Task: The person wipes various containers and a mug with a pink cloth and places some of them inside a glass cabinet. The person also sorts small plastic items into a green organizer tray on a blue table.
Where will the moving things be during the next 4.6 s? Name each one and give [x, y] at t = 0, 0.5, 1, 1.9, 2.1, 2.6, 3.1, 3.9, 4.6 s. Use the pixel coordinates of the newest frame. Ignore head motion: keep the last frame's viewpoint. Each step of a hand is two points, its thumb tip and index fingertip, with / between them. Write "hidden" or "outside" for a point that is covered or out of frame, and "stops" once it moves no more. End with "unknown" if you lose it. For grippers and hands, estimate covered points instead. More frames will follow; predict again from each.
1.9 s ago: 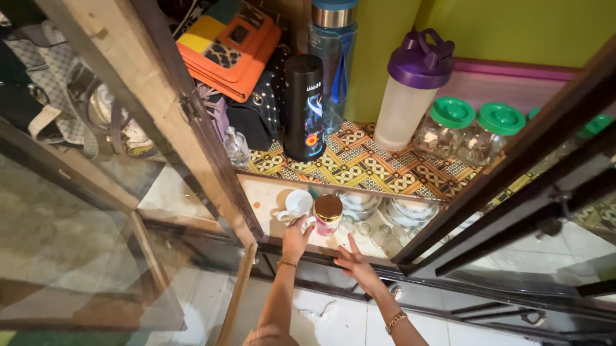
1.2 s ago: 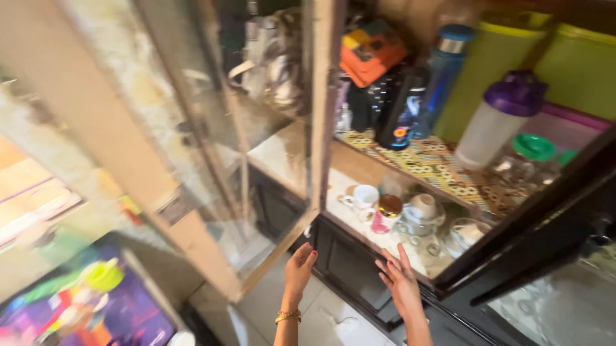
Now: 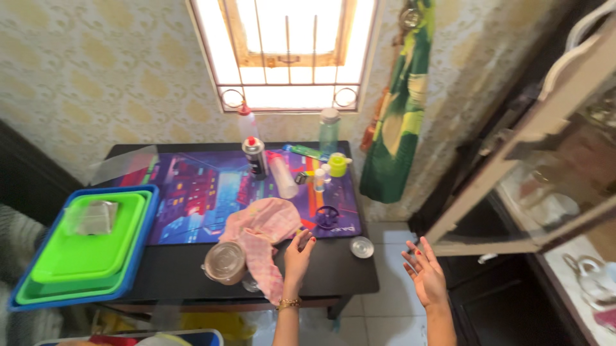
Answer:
pink cloth: [262, 235] [262, 235] [262, 235] [282, 234] [281, 234] [275, 236] [278, 231] [279, 232] [259, 239]
round brown tub with clear lid: [226, 262] [226, 262] [228, 265] [213, 214] stops
translucent bottle with pink lid: [282, 176] [282, 176] [282, 176] [282, 176] [282, 176] [282, 176] [280, 169] [280, 184] [284, 226]
left hand: [313, 240]/[308, 229] [244, 243]/[242, 234] [219, 262]/[204, 260] [200, 223]/[206, 225] [200, 219]/[208, 223] [211, 208]/[197, 215] [292, 188]/[298, 170] [286, 191]/[265, 188] [281, 250]/[282, 241]
right hand: [420, 253]/[422, 238] [351, 237]/[354, 224] [308, 229]/[310, 219] [329, 202]/[317, 201] [323, 212]/[314, 216] [300, 246]/[302, 252] [300, 250]/[297, 244] [296, 250]/[296, 250] [287, 238]/[286, 229]

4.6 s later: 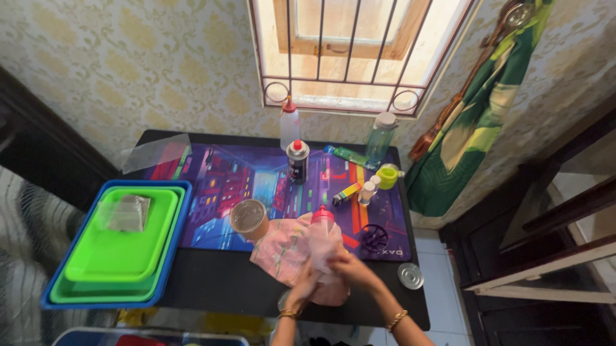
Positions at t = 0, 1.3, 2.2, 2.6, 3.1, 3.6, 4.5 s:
pink cloth: [300, 255] [324, 232] [318, 228] [337, 227] [330, 223] [328, 248] [364, 217]
translucent bottle with pink lid: [323, 238] [351, 235] [343, 229] [331, 190] [337, 218] [335, 203] [342, 249]
left hand: [324, 270]/[324, 258] [322, 262]/[332, 240] [349, 258]/[345, 229] [329, 217]/[323, 205] [335, 226]/[332, 209] [351, 231]/[319, 197] [344, 275]/[338, 235]
right hand: [332, 258]/[329, 246] [379, 223]/[371, 213] [357, 224]/[356, 213] [352, 233]/[347, 222] [349, 227]/[347, 210] [361, 224]/[346, 220] [366, 227]/[367, 212]

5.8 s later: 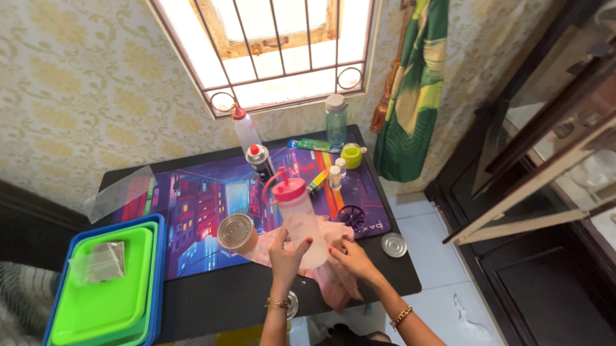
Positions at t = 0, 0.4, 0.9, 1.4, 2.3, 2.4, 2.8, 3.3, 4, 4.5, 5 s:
pink cloth: [325, 259] [304, 242] stops
translucent bottle with pink lid: [300, 221] [340, 236] [439, 274] [577, 309] outside outside outside outside hidden hidden hidden
left hand: [310, 240]/[292, 216] [343, 256]/[334, 229] [434, 306]/[428, 263] [564, 307]/[563, 280] outside outside outside outside outside outside outside
right hand: [332, 250]/[334, 249] [369, 249]/[364, 237] [453, 287]/[471, 254] [558, 316]/[596, 293] outside outside outside outside outside outside outside

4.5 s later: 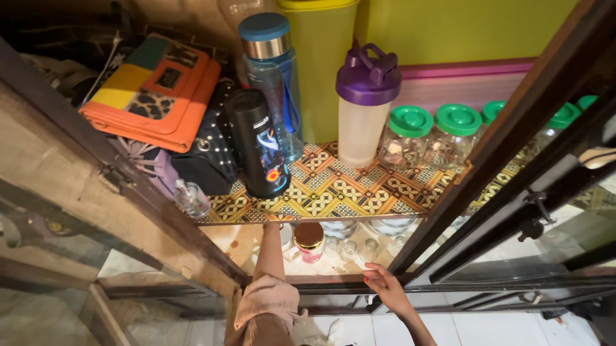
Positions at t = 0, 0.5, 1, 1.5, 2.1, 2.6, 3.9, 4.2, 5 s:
left hand: [282, 204]/[277, 205] [293, 241]/[289, 235] outside outside unknown
right hand: [368, 281]/[366, 266] [367, 289]/[363, 273] [360, 336]/[348, 319] outside outside outside unknown

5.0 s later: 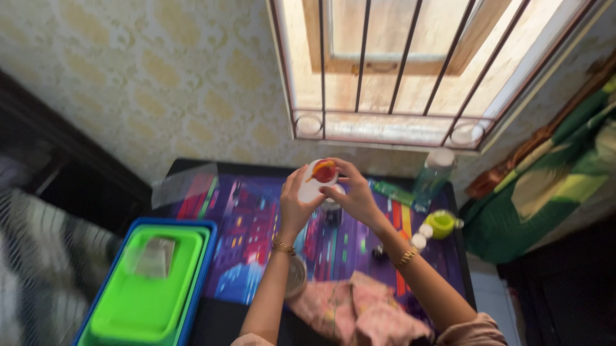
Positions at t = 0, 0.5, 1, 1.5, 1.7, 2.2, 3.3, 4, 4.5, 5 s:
pink cloth: [356, 309] [356, 309] [375, 342] [355, 330] [351, 327] [364, 330] [367, 326] [361, 332] [369, 334] [361, 335]
squeeze bottle with red nozzle: [319, 183] [344, 310] outside outside outside [351, 302] [353, 282] [347, 267] [352, 298] [353, 293]
left hand: [326, 195]/[305, 165] [352, 324]/[330, 284] outside/[333, 328] outside/[330, 330] outside/[329, 331] [363, 313]/[346, 280] [365, 302]/[349, 264] [359, 283]/[344, 257] [365, 316]/[358, 280] [351, 296]/[349, 280]
right hand: [322, 191]/[329, 160] [351, 324]/[356, 285] outside outside/[330, 329] outside/[334, 335] [384, 331]/[384, 313] [405, 305]/[389, 279] [352, 283]/[347, 260] [350, 297]/[353, 285] [358, 287]/[351, 281]

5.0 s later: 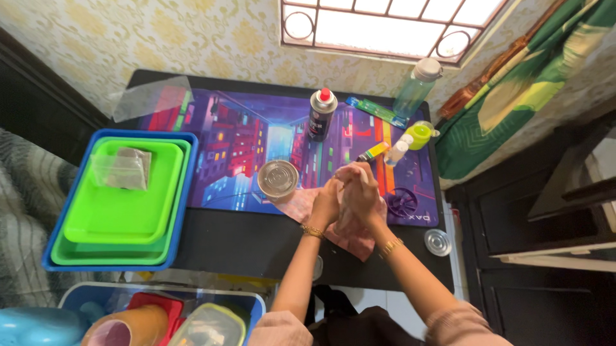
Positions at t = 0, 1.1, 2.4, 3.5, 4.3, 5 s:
pink cloth: [346, 226] [351, 219] [369, 220] [368, 233] [364, 243] [380, 241]
squeeze bottle with red nozzle: [342, 190] [342, 187] [362, 173] [366, 191] [362, 187] [370, 198]
left hand: [339, 194]/[337, 181] [336, 204]/[334, 176] [360, 191]/[361, 177] [367, 203]/[373, 199] [362, 179]/[358, 166] [384, 214]/[359, 181]
right hand: [355, 171]/[346, 171] [360, 197]/[357, 181] [373, 173]/[369, 153] [384, 196]/[376, 187] [397, 220]/[387, 211] [402, 196]/[409, 169]

